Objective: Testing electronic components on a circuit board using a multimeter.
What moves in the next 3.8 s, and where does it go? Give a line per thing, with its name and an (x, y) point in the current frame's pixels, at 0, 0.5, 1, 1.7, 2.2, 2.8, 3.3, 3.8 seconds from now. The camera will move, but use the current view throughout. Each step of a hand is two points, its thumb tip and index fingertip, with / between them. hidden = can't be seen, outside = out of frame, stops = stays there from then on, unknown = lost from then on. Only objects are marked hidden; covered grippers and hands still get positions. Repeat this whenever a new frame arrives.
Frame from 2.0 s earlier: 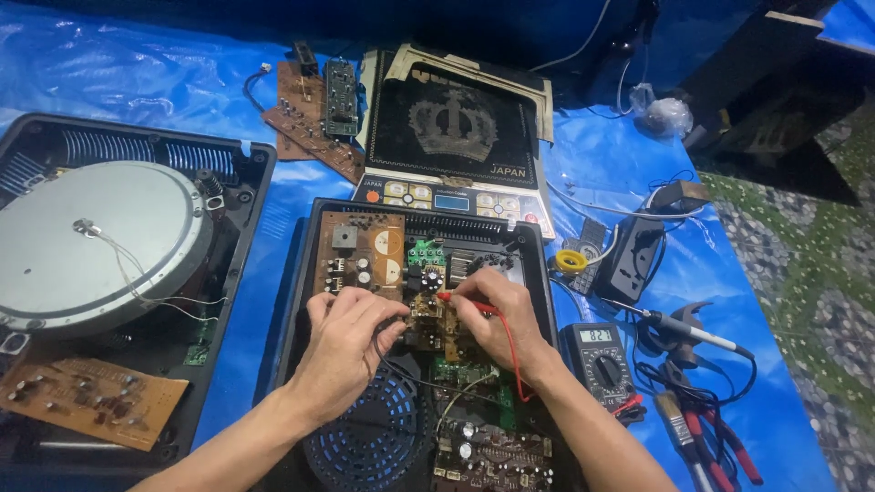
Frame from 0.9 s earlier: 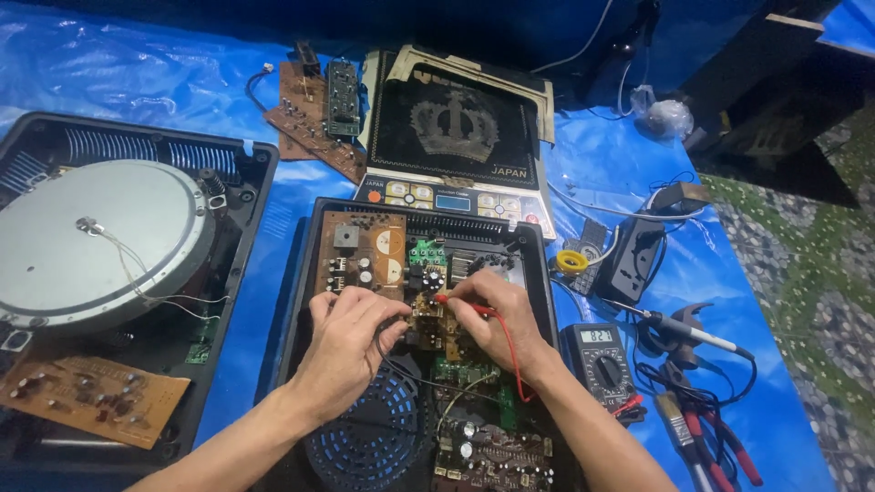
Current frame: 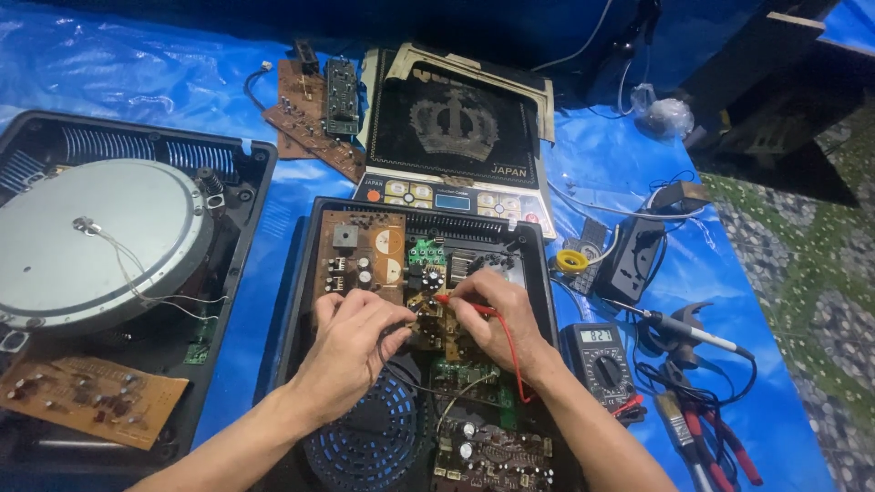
red multimeter probe: (468, 305) (470, 303) (484, 310) (541, 360) (529, 369) (522, 389) (522, 395) (528, 396)
black multimeter probe: (395, 327) (395, 326) (386, 327) (438, 402) (443, 406) (440, 410) (435, 407) (427, 397)
left hand: (409, 334)/(413, 320) (409, 335)/(415, 321) (403, 333)/(406, 329) (453, 398)/(454, 384) (443, 403)/(460, 391) (448, 412)/(458, 395) (444, 408)/(451, 394) (439, 399)/(438, 388)
right hand: (453, 301)/(454, 305) (458, 298)/(457, 303) (473, 314)/(473, 309) (537, 363)/(532, 357) (522, 378)/(520, 365) (512, 391)/(515, 389) (517, 397)/(516, 397) (520, 395)/(521, 400)

